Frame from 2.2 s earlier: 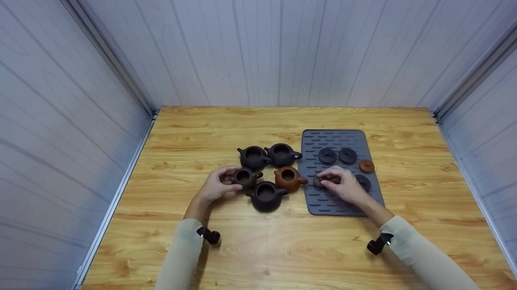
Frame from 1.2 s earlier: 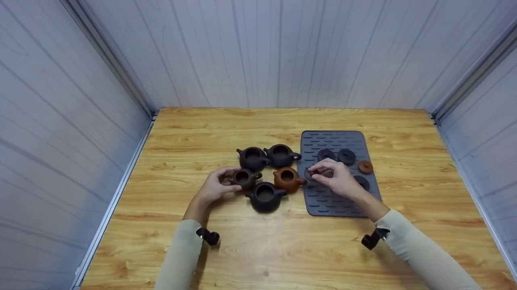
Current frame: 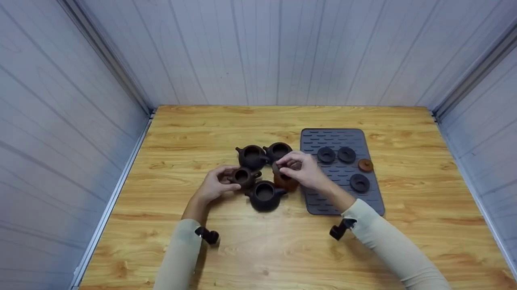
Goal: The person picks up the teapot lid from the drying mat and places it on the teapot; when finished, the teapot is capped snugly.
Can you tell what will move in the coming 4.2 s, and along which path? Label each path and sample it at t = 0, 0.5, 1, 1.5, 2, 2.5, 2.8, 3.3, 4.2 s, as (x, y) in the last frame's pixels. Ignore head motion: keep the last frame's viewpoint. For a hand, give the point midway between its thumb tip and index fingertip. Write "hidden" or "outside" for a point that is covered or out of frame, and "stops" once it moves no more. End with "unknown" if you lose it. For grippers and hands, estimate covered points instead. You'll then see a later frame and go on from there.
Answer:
small brown teapot lid: (279, 168) (263, 167) (250, 168) (242, 170) (241, 173) stops
right hand: (276, 165) (261, 165) (246, 166) (238, 167) (239, 169) (239, 171) stops

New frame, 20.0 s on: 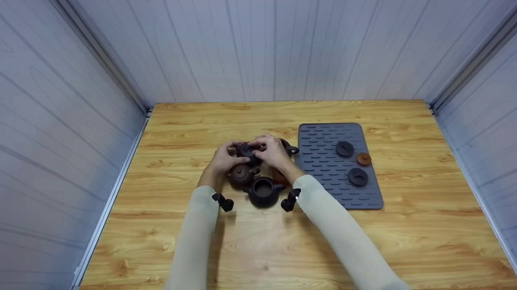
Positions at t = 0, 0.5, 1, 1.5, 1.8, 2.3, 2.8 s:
right hand: (248, 146) (247, 146) (251, 146) (256, 147) (262, 147) (277, 145) (289, 143)

